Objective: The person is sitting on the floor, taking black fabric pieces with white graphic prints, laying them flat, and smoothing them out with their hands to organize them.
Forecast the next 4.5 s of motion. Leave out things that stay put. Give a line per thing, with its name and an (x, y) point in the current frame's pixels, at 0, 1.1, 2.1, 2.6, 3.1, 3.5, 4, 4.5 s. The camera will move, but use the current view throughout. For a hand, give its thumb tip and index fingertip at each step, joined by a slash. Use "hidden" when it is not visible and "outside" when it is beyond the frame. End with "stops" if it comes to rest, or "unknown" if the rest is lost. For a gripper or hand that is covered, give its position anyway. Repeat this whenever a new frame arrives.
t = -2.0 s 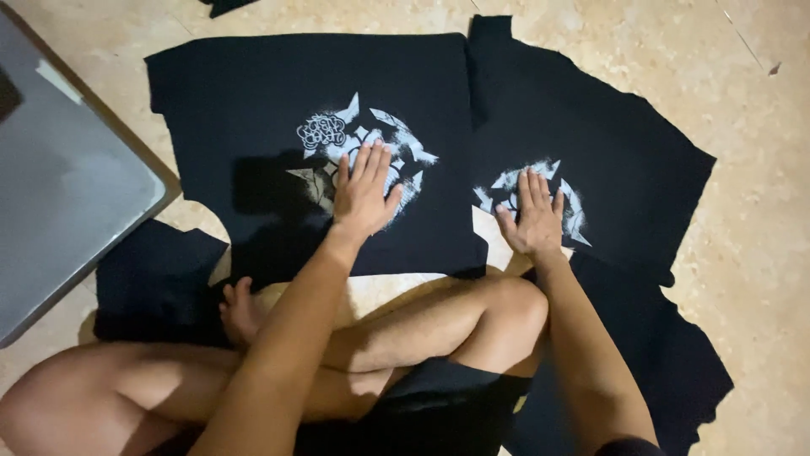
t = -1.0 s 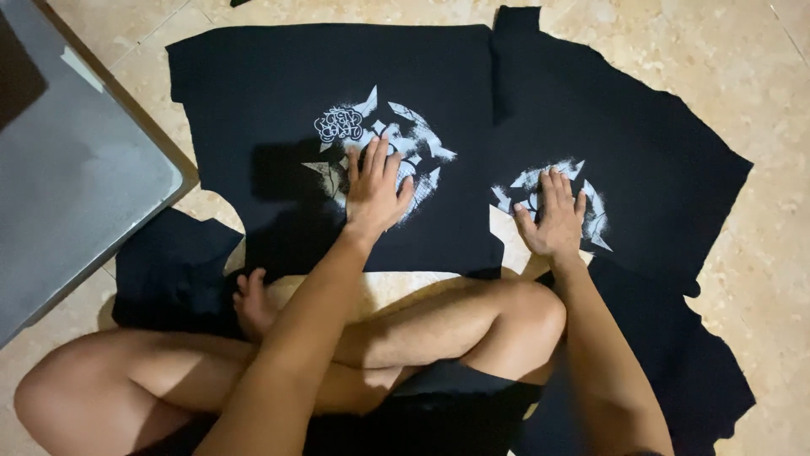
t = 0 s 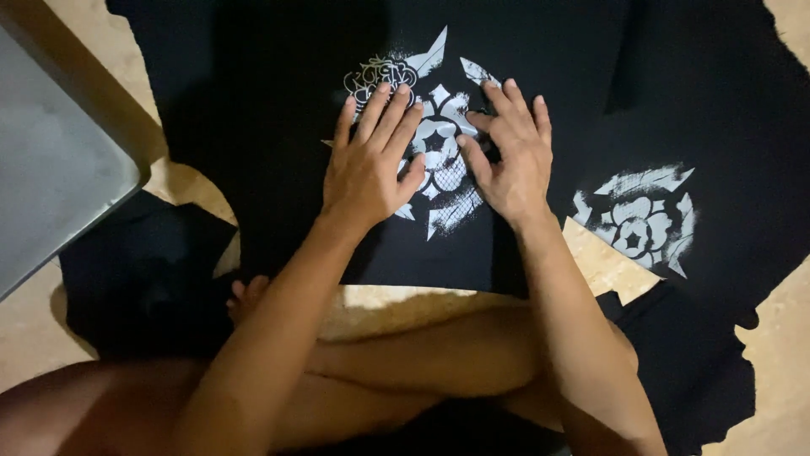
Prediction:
left hand: (424, 154)/(421, 105) (419, 140)/(418, 114) (422, 147)/(414, 90) (451, 198)/(446, 138) (456, 198)/(453, 143) stops
right hand: (459, 136)/(467, 116) (461, 129)/(465, 126) (452, 140)/(470, 91) (444, 140)/(468, 83) (616, 249)/(638, 229) (617, 240)/(622, 222) (607, 243)/(615, 221) (614, 246)/(619, 219)

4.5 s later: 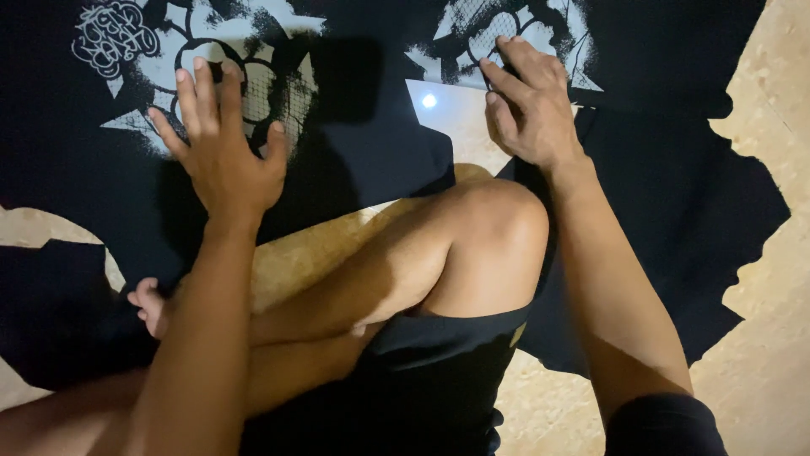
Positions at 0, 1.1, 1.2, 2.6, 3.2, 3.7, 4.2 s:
left hand: (276, 124)/(235, 69) (287, 129)/(237, 66) (295, 136)/(236, 69) (225, 150)/(178, 96) (215, 165)/(165, 121) (209, 166)/(156, 123) (197, 182)/(140, 142)
right hand: (494, 96)/(485, 62) (482, 92)/(487, 80) (486, 91)/(487, 81) (246, 117)/(239, 54) (242, 122)/(238, 58) (241, 118)/(237, 55) (256, 118)/(245, 49)

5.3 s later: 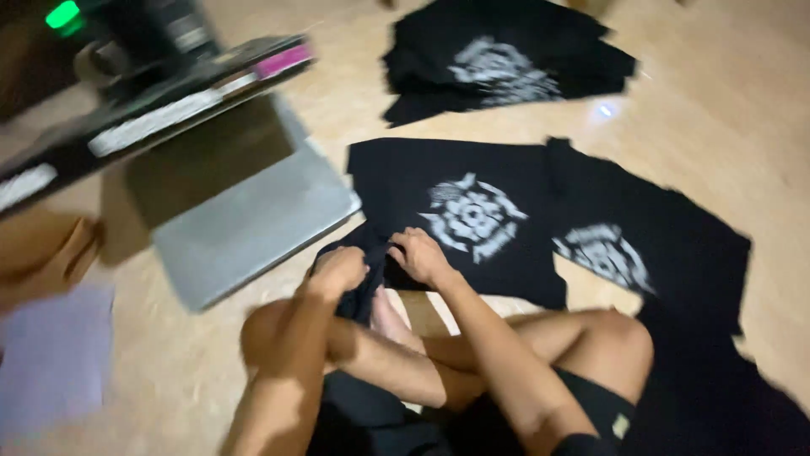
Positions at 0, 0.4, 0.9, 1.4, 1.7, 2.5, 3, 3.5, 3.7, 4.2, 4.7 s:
plain black fabric piece: (357, 269) (465, 257) (511, 234) (560, 80) (551, 75) (530, 156) (602, 164) (647, 178) (663, 186) (528, 199) (481, 204)
left hand: (365, 262)/(361, 263) (483, 209)/(472, 204) (503, 166)/(474, 181) (529, 28)/(501, 27) (462, 1)/outside (482, 132)/(457, 149) (600, 291)/(565, 296) (714, 303)/(667, 312) (695, 283)/(651, 300) (453, 266)/(446, 283) (403, 281)/(392, 293)
right hand: (390, 247)/(391, 242) (505, 210)/(520, 178) (550, 162)/(538, 158) (689, 9)/outside outside/(720, 7) (750, 76)/(736, 68) (672, 18)/outside (770, 31)/(752, 24) (758, 22)/(744, 10) (472, 116)/(467, 105) (405, 131)/(402, 124)

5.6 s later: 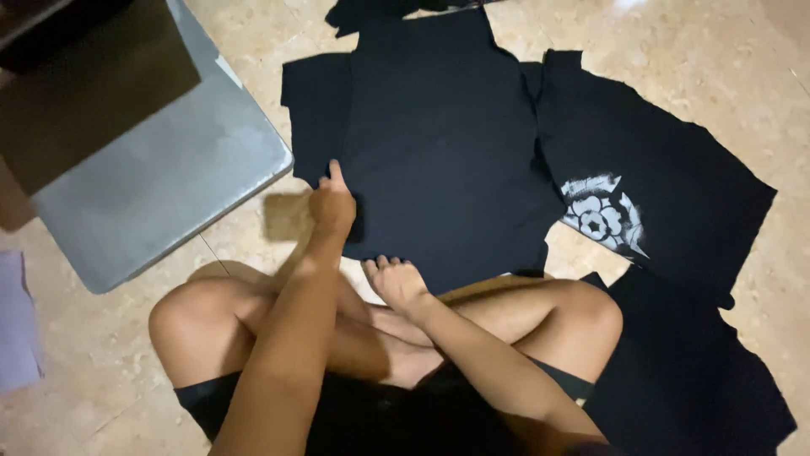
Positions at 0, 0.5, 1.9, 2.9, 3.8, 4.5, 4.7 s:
left hand: (337, 191)/(331, 163) (395, 167)/(390, 133) (433, 65)/(420, 60) (421, 59)/(374, 63) (441, 162)/(437, 134) (358, 251)/(358, 212) (350, 233)/(328, 207)
right hand: (373, 281)/(375, 275) (433, 202)/(430, 195) (476, 66)/(491, 63) (482, 69)/(514, 66) (451, 160)/(458, 132) (428, 272)/(443, 261) (395, 291)/(402, 283)

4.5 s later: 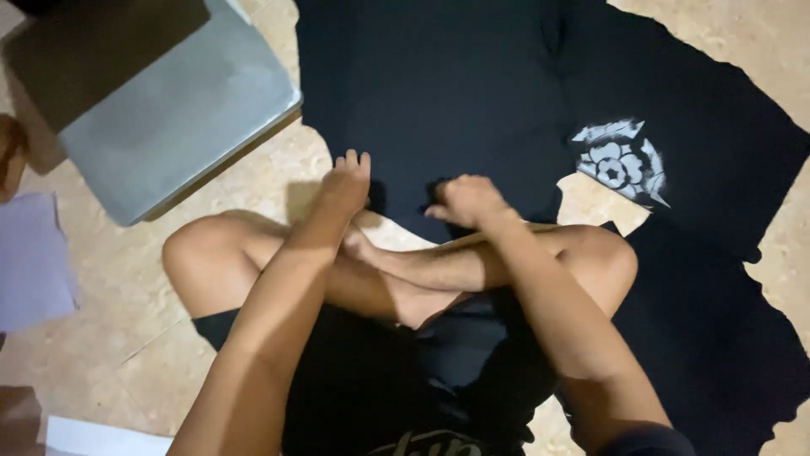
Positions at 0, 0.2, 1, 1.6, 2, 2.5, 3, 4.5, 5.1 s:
plain black fabric piece: (449, 108) (445, 109) (443, 120) (444, 120) (454, 127) (460, 119) (460, 119) (424, 100) (427, 93)
left hand: (364, 196)/(365, 156) (356, 176)/(334, 151) (336, 179)/(329, 160) (329, 179)/(320, 161) (328, 167)/(325, 163) (426, 205)/(431, 157) (420, 206)/(429, 164) (415, 165)/(425, 144) (413, 170)/(428, 149)
right hand: (431, 212)/(447, 204) (399, 235)/(408, 228) (389, 236)/(402, 230) (389, 240)/(398, 238) (387, 232)/(393, 233) (440, 211)/(438, 168) (437, 214)/(436, 173) (420, 203)/(424, 195) (408, 210)/(428, 200)

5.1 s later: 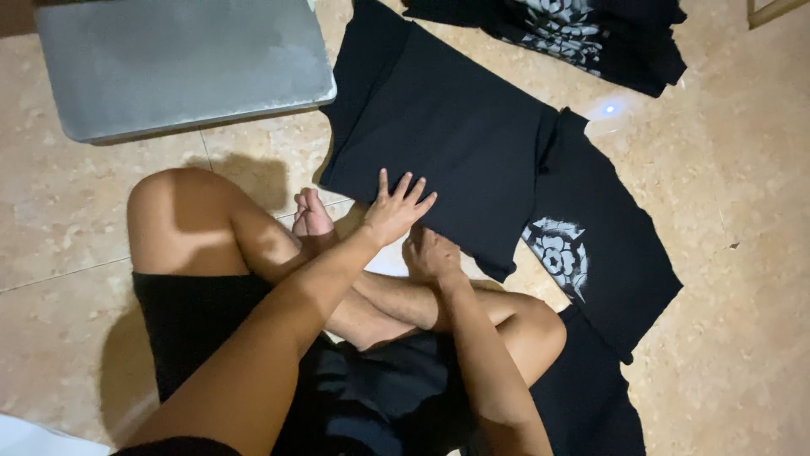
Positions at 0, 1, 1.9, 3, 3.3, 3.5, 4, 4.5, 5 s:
left hand: (416, 206)/(437, 194) (427, 182)/(427, 152) (437, 187)/(439, 159) (437, 123)/(433, 96) (449, 102)/(439, 63) (481, 100)/(489, 68) (462, 80)/(458, 47) (442, 68)/(435, 31) (469, 98)/(469, 61)
right hand: (400, 240)/(417, 237) (443, 191)/(459, 172) (443, 192)/(459, 173) (493, 151)/(514, 135) (550, 143)/(573, 134) (497, 99)/(510, 82) (516, 109)/(538, 100) (522, 109)/(551, 105) (498, 98)/(514, 84)

